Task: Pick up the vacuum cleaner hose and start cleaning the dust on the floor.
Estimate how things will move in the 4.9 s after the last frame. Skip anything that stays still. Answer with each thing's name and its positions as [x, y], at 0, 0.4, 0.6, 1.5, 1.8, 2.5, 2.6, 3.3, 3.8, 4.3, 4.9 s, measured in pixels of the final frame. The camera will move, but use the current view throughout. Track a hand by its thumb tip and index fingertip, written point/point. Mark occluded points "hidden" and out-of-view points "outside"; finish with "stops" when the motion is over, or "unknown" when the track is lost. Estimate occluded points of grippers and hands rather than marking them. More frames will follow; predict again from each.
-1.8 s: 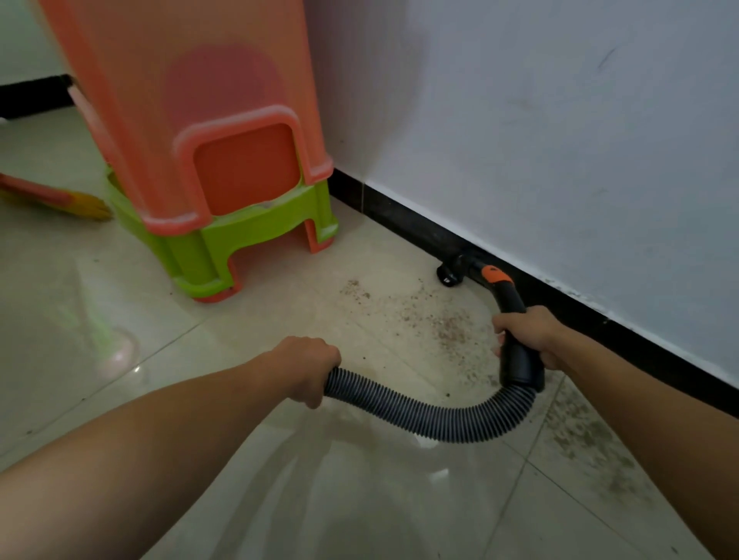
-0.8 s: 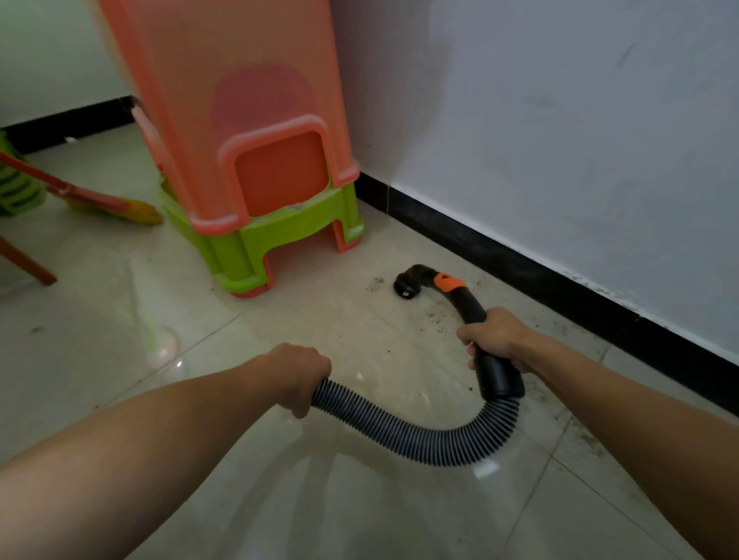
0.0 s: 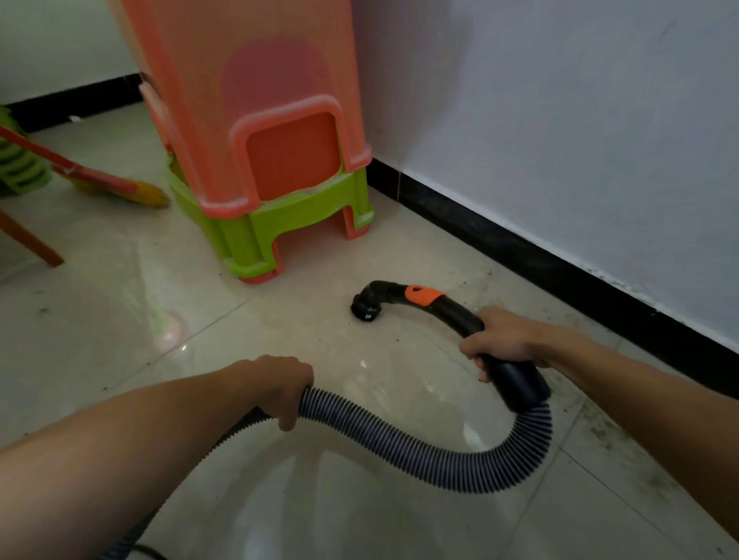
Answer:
black ribbed vacuum hose with orange-trimmed handle and nozzle: [450, 470] [431, 440] [431, 465] [485, 409] [520, 442] [504, 482] [495, 495] [455, 449] [437, 373] [513, 442] [516, 494]
left hand: [288, 425]/[300, 398] [279, 420]/[291, 387] [275, 424]/[290, 395] [354, 384]/[360, 362] [391, 391]/[400, 374] [357, 403]/[369, 383] [345, 409]/[359, 388] [328, 403]/[337, 375] [345, 386]/[346, 362] [395, 403]/[401, 378] [360, 417]/[374, 394]
right hand: [465, 355]/[467, 347] [458, 328]/[469, 317] [441, 354]/[441, 343] [524, 307]/[547, 300] [565, 351]/[578, 337] [547, 376]/[550, 370] [538, 387]/[540, 379] [509, 349]/[526, 339] [469, 274]/[479, 257] [565, 339]/[586, 325] [594, 398]/[596, 389]

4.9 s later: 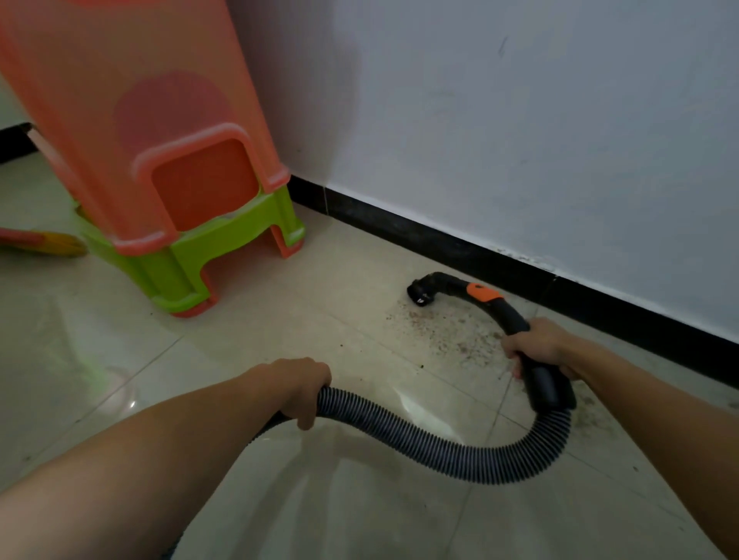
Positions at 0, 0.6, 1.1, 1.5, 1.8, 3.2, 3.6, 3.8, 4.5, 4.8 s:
black ribbed vacuum hose with orange-trimmed handle and nozzle: [456, 460] [443, 466] [422, 510] [437, 515] [455, 530] [460, 474] [490, 482] [481, 504] [494, 543] [482, 512]
left hand: [305, 423]/[317, 398] [283, 439]/[292, 414] [260, 456]/[274, 429] [262, 470]/[271, 441] [284, 469]/[293, 434] [306, 431]/[313, 400] [337, 428]/[343, 395] [318, 431]/[326, 402] [315, 460]/[326, 415] [319, 442]/[324, 408]
right hand: [510, 359]/[512, 351] [503, 363]/[504, 346] [459, 387]/[456, 373] [479, 393]/[475, 376] [486, 412]/[483, 391] [522, 369]/[524, 358] [572, 381]/[576, 372] [554, 398]/[553, 385] [559, 428]/[552, 406] [530, 401]/[538, 380]

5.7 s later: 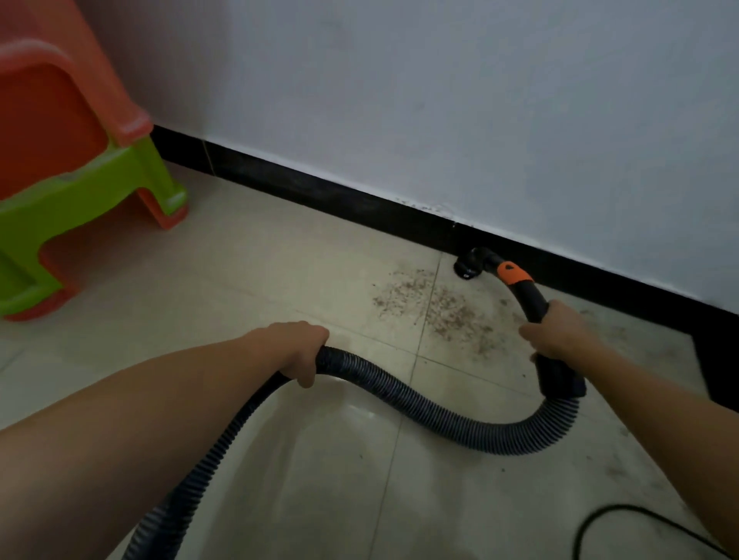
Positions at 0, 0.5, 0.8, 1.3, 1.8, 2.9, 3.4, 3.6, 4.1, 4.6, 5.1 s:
black ribbed vacuum hose with orange-trimmed handle and nozzle: [450, 425] [402, 428] [450, 440] [432, 450] [470, 473] [525, 529] [442, 445] [448, 417] [489, 437] [475, 454] [508, 482]
left hand: [306, 382]/[315, 355] [247, 385]/[260, 358] [293, 385]/[303, 358] [274, 396]/[285, 367] [301, 397]/[314, 367] [335, 417]/[344, 378] [292, 378]/[297, 346] [304, 379]/[306, 347] [342, 379]/[346, 348] [325, 387]/[331, 357] [347, 398]/[356, 368]
right hand: [522, 334]/[539, 322] [458, 328]/[467, 313] [519, 346]/[528, 329] [489, 347]/[494, 327] [535, 368]/[537, 347] [607, 443]/[595, 420] [486, 334]/[504, 325] [495, 310]/[515, 300] [581, 362]/[589, 353] [544, 358]/[549, 346] [572, 377]/[576, 364]

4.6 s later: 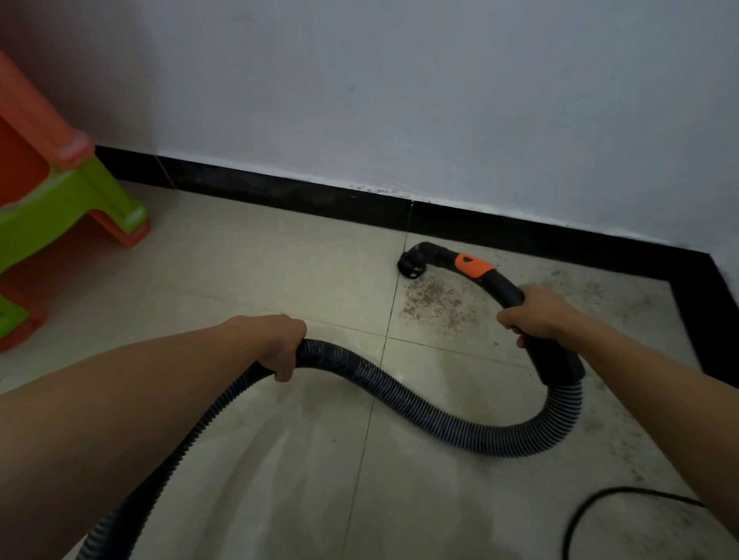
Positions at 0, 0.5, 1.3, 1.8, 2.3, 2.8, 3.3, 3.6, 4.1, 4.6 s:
black ribbed vacuum hose with orange-trimmed handle and nozzle: [439, 424] [470, 447] [466, 479] [518, 493] [472, 389] [515, 406] [489, 441] [500, 458] [521, 476] [522, 509]
left hand: [283, 377]/[291, 348] [305, 385]/[314, 355] [288, 393]/[305, 365] [331, 395]/[347, 370] [330, 371]/[335, 343] [360, 375]/[365, 347] [323, 368]/[337, 344] [334, 370]/[350, 345] [337, 378]/[355, 354] [322, 393]/[345, 368]
right hand: [503, 322]/[509, 310] [529, 337]/[534, 324] [523, 364]/[524, 354] [579, 382]/[584, 368] [519, 286]/[532, 269] [592, 315]/[611, 304] [568, 336]/[582, 325] [584, 353]/[597, 341] [616, 372]/[622, 358] [611, 403]/[611, 387]

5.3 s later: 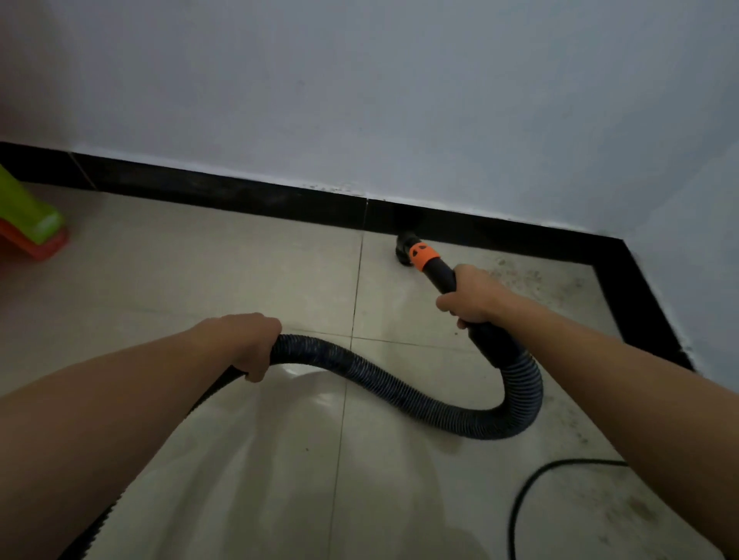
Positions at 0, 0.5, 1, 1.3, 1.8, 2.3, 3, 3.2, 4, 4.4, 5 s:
black ribbed vacuum hose with orange-trimmed handle and nozzle: [421, 406] [501, 393] [516, 411] [528, 450] [503, 451] [539, 495] [537, 497] [566, 517] [555, 539] [566, 537] [531, 427]
left hand: [254, 376]/[267, 345] [335, 374]/[344, 351] [334, 378]/[345, 351] [351, 388]/[365, 362] [322, 389]/[339, 362] [351, 393]/[368, 368] [340, 399]/[356, 375] [361, 406]/[376, 375] [320, 435]/[332, 397] [368, 428]/[376, 387] [375, 400]/[373, 364]
right hand: [439, 302]/[449, 289] [551, 295]/[559, 285] [595, 306]/[609, 300] [600, 334]/[612, 327] [571, 337]/[581, 327] [621, 379]/[628, 374] [600, 373]/[606, 364] [636, 397]/[637, 386] [617, 426]/[604, 406] [636, 433]/[634, 411] [604, 315]/[618, 304]

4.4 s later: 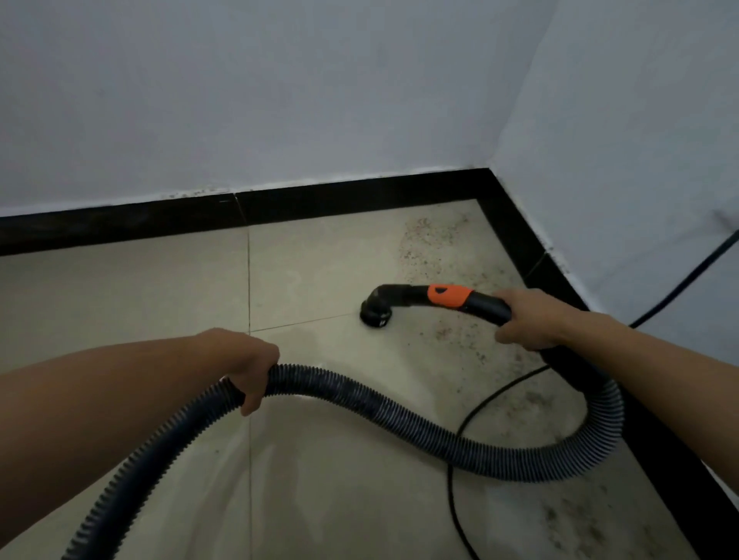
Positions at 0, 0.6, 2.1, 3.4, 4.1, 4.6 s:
black ribbed vacuum hose with orange-trimmed handle and nozzle: [445, 446] [414, 361] [413, 399] [457, 443] [449, 438] [375, 417]
left hand: [247, 412]/[259, 371] [256, 384]/[256, 351] [216, 386]/[243, 353] [270, 389]/[284, 362] [280, 396]/[289, 369] [189, 399]/[203, 369]
right hand: [496, 336]/[494, 318] [465, 241]/[476, 228] [485, 275]/[498, 263] [536, 318]/[537, 308] [510, 323]/[513, 306] [430, 292]/[437, 276]

